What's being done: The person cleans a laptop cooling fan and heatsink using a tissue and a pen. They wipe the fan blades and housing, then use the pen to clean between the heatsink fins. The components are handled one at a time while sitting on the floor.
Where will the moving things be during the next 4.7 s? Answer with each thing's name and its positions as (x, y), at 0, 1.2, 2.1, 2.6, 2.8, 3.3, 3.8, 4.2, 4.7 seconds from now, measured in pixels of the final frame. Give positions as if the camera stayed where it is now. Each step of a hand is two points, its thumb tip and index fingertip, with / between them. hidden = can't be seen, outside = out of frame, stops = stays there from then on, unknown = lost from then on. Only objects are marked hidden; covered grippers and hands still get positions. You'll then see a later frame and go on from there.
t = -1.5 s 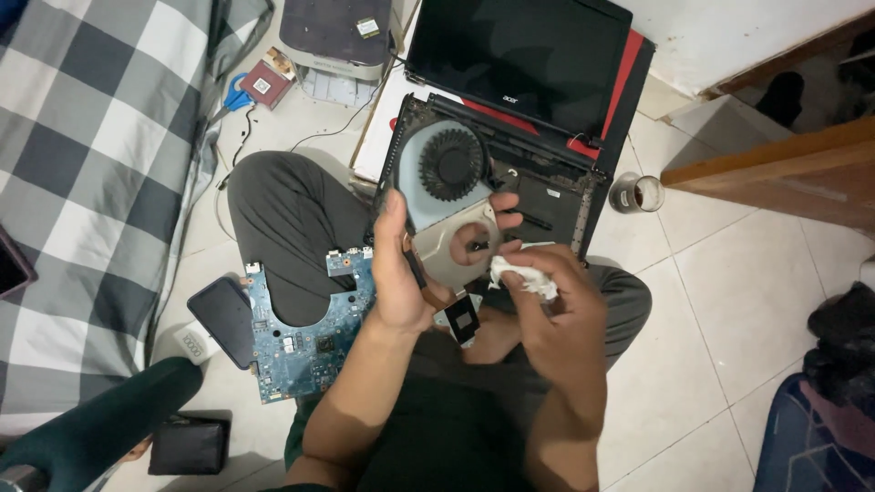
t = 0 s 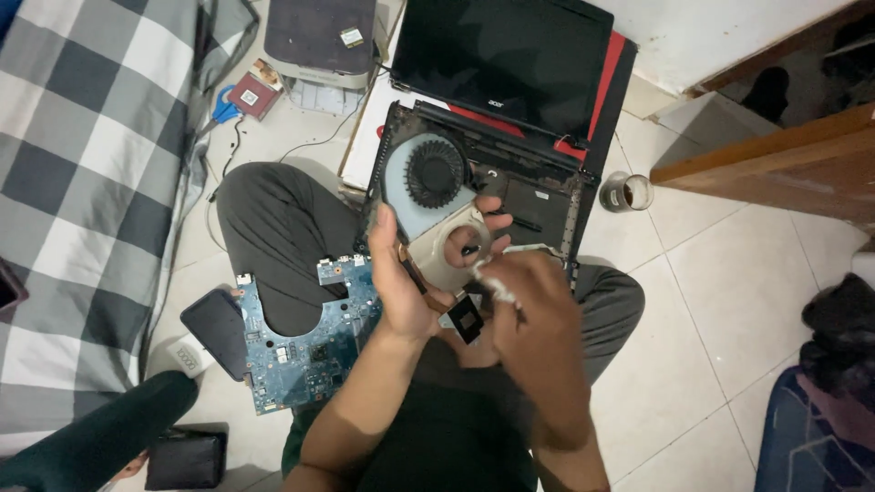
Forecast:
laptop cooling fan and heatsink assembly: (437, 216) (451, 225) (470, 237) (445, 225) (443, 226) (440, 224) (442, 219) (441, 214) (454, 221)
crumpled white tissue: (496, 284) (500, 295) (525, 266) (556, 273) (551, 276) (553, 264) (521, 258) stops
left hand: (380, 209)/(476, 195) (402, 221)/(488, 204) (453, 225)/(513, 244) (383, 189)/(487, 197) (377, 187)/(479, 203) (380, 185)/(475, 195) (388, 186)/(473, 190) (397, 182)/(473, 182) (411, 178)/(478, 187)
right hand: (507, 290)/(483, 275) (490, 290)/(480, 275) (517, 251)/(503, 236) (543, 259)/(546, 255) (534, 264)/(535, 258) (536, 252)/(544, 241) (527, 264)/(528, 247) (520, 250)/(530, 228) (505, 247)/(516, 235)

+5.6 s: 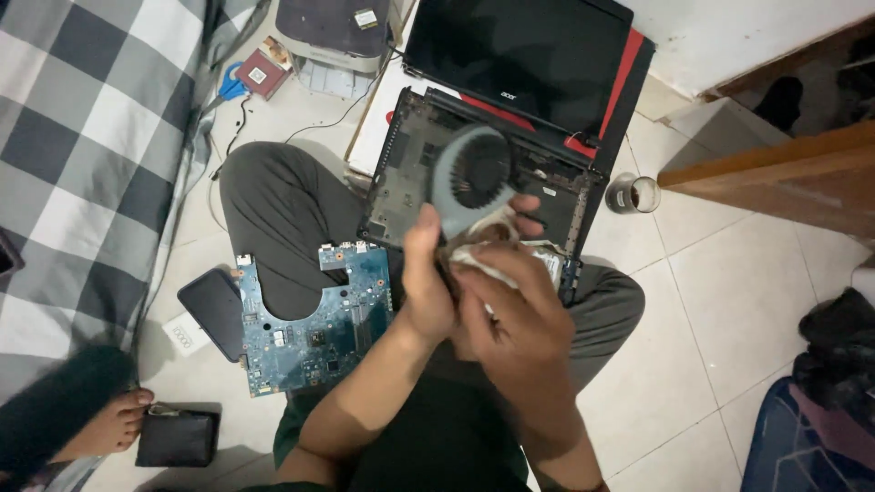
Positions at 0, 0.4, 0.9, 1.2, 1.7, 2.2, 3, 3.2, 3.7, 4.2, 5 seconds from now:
laptop cooling fan and heatsink assembly: (474, 212) (469, 218) (488, 220) (490, 219) (490, 219) (495, 229) (514, 225) (494, 226) (316, 182) (390, 178) (441, 205)
crumpled white tissue: (479, 264) (469, 271) (500, 285) (508, 297) (478, 303) (535, 275) (527, 289) (515, 295) (616, 281) (533, 330) (522, 328)
left hand: (424, 209)/(519, 205) (420, 222)/(516, 210) (439, 232)/(535, 221) (455, 216)/(525, 202) (444, 218)/(531, 210) (456, 226)/(527, 220) (494, 258)/(533, 217) (474, 259)/(519, 218) (249, 196)/(314, 120) (335, 174)/(412, 138) (389, 172)/(478, 183)
right hand: (462, 279)/(460, 267) (458, 287)/(451, 282) (479, 280)/(482, 267) (489, 271)/(479, 271) (462, 290)/(460, 279) (512, 256)/(512, 247) (500, 267)/(506, 258) (484, 279)/(490, 268) (606, 274)/(606, 265) (546, 332)/(551, 320) (532, 300)/(527, 282)

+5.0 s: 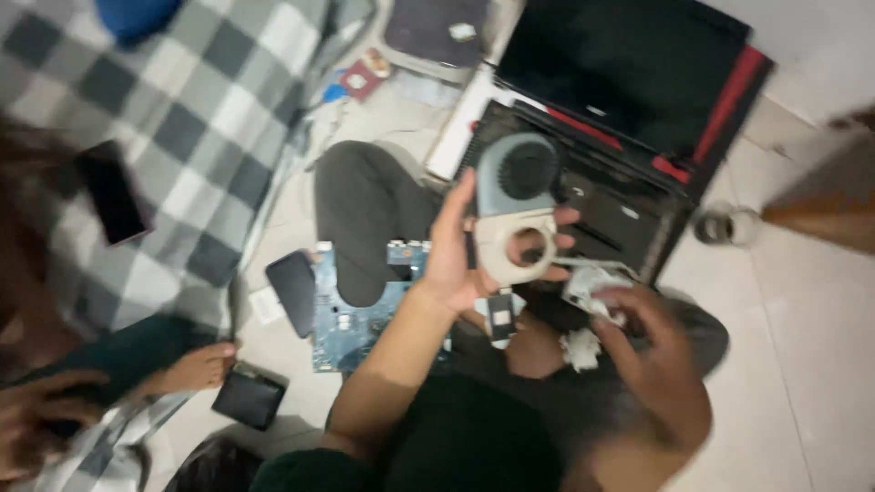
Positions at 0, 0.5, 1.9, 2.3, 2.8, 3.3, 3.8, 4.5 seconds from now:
laptop cooling fan and heatsink assembly: (515, 212) (565, 243) (482, 256) (492, 260) (396, 218) (334, 124) (333, 41) (338, 61)
black pen-like tweezers: (593, 235) (593, 235) (593, 235) (593, 235) (593, 235) (599, 230) (588, 74) outside
left hand: (470, 174)/(556, 194) (530, 195)/(601, 231) (497, 270)/(495, 246) (516, 324)/(501, 222) (414, 238)/(424, 185) (356, 141)/(362, 104) (348, 55)/(364, 27) (345, 69)/(360, 47)
right hand: (600, 321)/(596, 301) (632, 247)/(652, 213) (499, 288)/(513, 279) (506, 294)/(509, 284) (605, 244)/(606, 233) (604, 237)/(609, 236) (615, 110)/(596, 106) outside

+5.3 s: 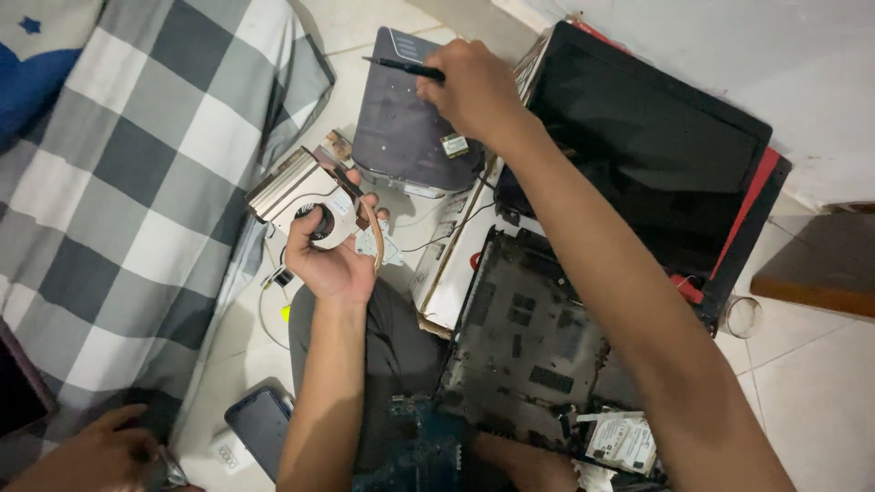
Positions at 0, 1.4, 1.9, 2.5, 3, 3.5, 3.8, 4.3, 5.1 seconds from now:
laptop cooling fan and heatsink assembly: (309, 202) outside outside outside outside outside outside outside outside
black pen-like tweezers: (409, 67) outside outside outside outside outside outside outside outside
left hand: (318, 214)/(330, 171) outside outside outside outside outside outside outside outside
right hand: (416, 81)/(431, 93) outside outside outside outside outside outside outside outside

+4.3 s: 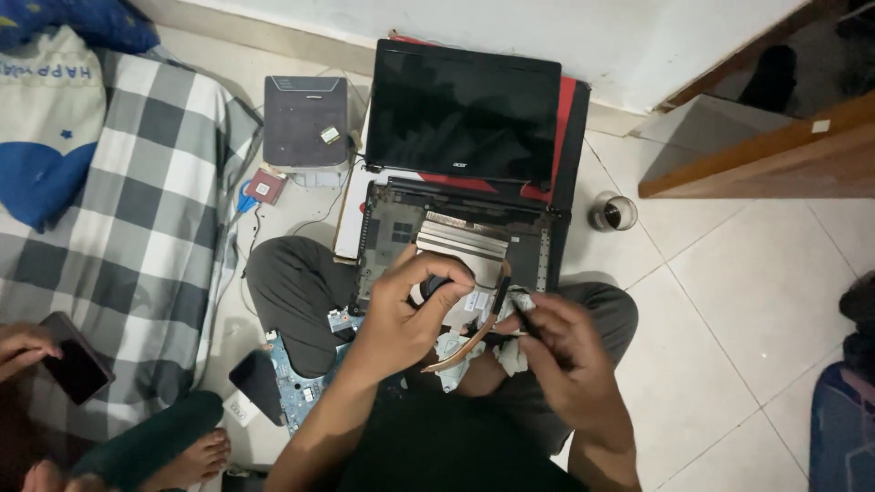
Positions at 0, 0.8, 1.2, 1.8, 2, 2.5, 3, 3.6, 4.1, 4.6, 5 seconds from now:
laptop cooling fan and heatsink assembly: (459, 262) (449, 268) (439, 294) (420, 320) (421, 317) (426, 299) (426, 293) (427, 301) (436, 301) stops
black pen-like tweezers: (528, 324) (526, 333) (529, 349) hidden hidden hidden (474, 336) (461, 334) stops
left hand: (465, 282)/(468, 287) (454, 288)/(461, 292) (445, 309)/(450, 316) (430, 336)/(437, 339) (429, 335)/(434, 335) (441, 331)/(443, 312) (418, 306)/(407, 242) (434, 314)/(445, 273) (427, 320)/(440, 278) (429, 314)/(444, 278) (434, 307)/(441, 277)
right hand: (521, 342)/(531, 296) (531, 351)/(526, 324) (520, 360)/(513, 337) (472, 374)/(448, 330) (470, 373)/(445, 331) (467, 363)/(452, 325) (473, 344)/(455, 305) (461, 346)/(443, 307) (458, 348)/(441, 307) (455, 349)/(442, 310) (449, 339)/(443, 307)

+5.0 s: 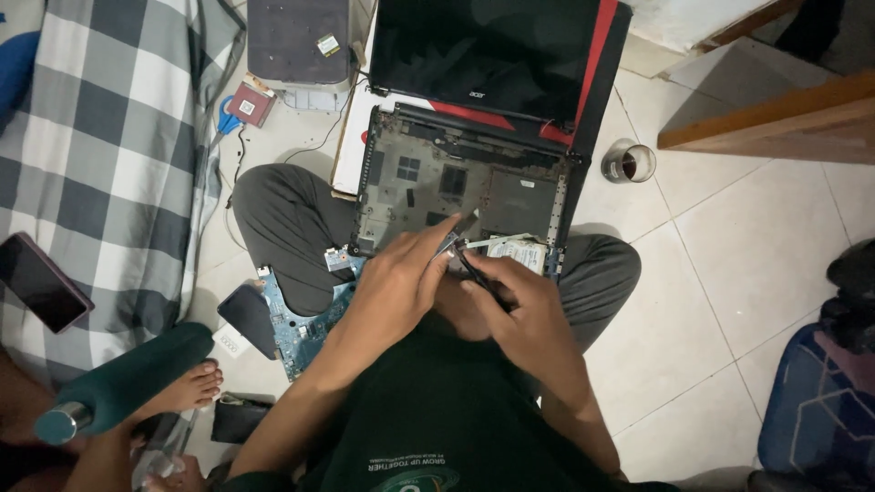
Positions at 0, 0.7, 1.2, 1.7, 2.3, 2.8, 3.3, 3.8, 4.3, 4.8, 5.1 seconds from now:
laptop cooling fan and heatsink assembly: (453, 242) (452, 247) (458, 254) (454, 264) (458, 266) (441, 259) (438, 236) (446, 239) (432, 238) (436, 236) (440, 237)
black pen-like tweezers: (481, 280) (483, 286) (465, 267) (461, 266) (477, 278) (487, 292) (472, 260) (474, 260) (459, 258) (473, 259) (481, 264)
left hand: (451, 252)/(460, 219) (447, 259)/(441, 246) (445, 256)/(441, 256) (445, 258)/(446, 250) (453, 276)/(452, 252) (439, 280)/(431, 250) (434, 255)/(429, 221) (441, 260)/(435, 223) (428, 259)/(419, 225) (433, 257)/(425, 223) (435, 255)/(433, 229)
right hand: (464, 286)/(460, 252) (474, 288)/(458, 258) (480, 291)/(472, 278) (508, 299)/(483, 276) (496, 305)/(491, 281) (478, 297)/(477, 287) (490, 277)/(474, 257) (496, 282)/(484, 267) (475, 276)/(469, 257) (473, 273)/(478, 265) (478, 276)/(473, 264)

